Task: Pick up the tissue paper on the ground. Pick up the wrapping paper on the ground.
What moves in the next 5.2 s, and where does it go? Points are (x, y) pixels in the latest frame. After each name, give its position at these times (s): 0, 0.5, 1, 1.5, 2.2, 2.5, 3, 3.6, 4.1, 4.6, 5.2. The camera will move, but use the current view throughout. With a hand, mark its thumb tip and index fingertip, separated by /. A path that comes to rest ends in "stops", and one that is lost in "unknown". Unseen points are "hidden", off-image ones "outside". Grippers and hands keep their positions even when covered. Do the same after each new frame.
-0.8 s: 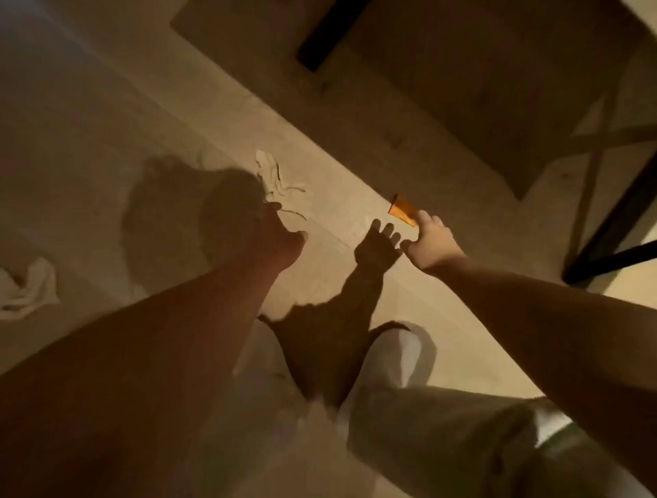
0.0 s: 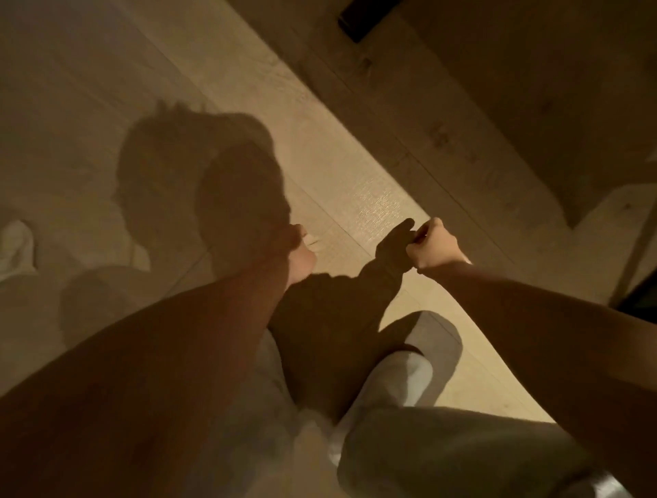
crumpled tissue: (309, 242) outside hidden hidden hidden hidden hidden hidden hidden hidden hidden
orange wrapper: (419, 237) (302, 462) hidden outside outside (10, 272) outside hidden hidden hidden hidden
crumpled tissue: (15, 249) (15, 249) (15, 249) (15, 249) (15, 249) (4, 245) outside hidden hidden outside outside
left hand: (302, 247)/(299, 236) outside/(38, 462) unknown
right hand: (416, 247)/(420, 239) outside/(299, 465) unknown

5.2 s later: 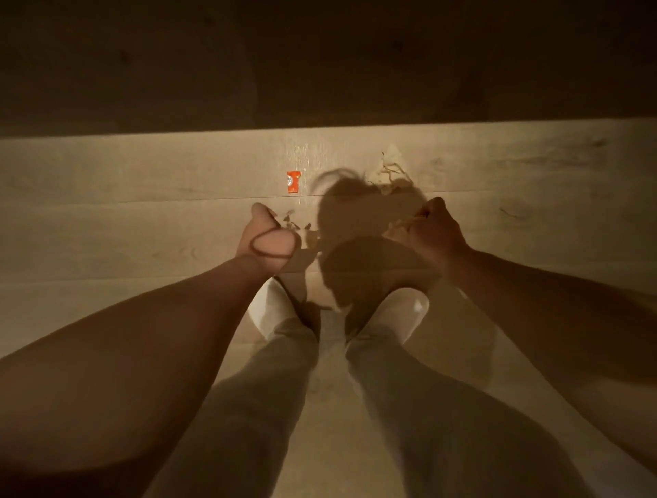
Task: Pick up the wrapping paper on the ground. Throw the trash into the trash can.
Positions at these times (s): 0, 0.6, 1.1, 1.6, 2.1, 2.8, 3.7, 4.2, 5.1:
orange wrapper: hidden hidden hidden hidden (312, 131) hidden hidden outside outside
long crumpled tissue: (291, 223) hidden hidden hidden hidden (285, 166) hidden outside outside
crumpled tissue: (400, 231) (378, 180) (362, 199) (346, 190) (296, 137) (331, 173) hidden outside outside
balled-up tissue: (389, 171) (389, 160) (368, 188) (353, 179) (302, 115) (341, 162) hidden outside outside
small red candy wrapper: (294, 182) (297, 179) (265, 185) (191, 105) hidden hidden hidden hidden hidden
left hand: (293, 237)/(275, 220) (306, 184)/(281, 181) (295, 221)/(294, 224) (243, 154)/(216, 144) (213, 114)/(191, 94) (283, 171)/(277, 163) unknown
right hand: (414, 221)/(418, 214) (376, 188)/(396, 168) (363, 199)/(370, 194) (337, 192)/(353, 182) (298, 128)/(312, 123) (333, 165)/(332, 167) unknown

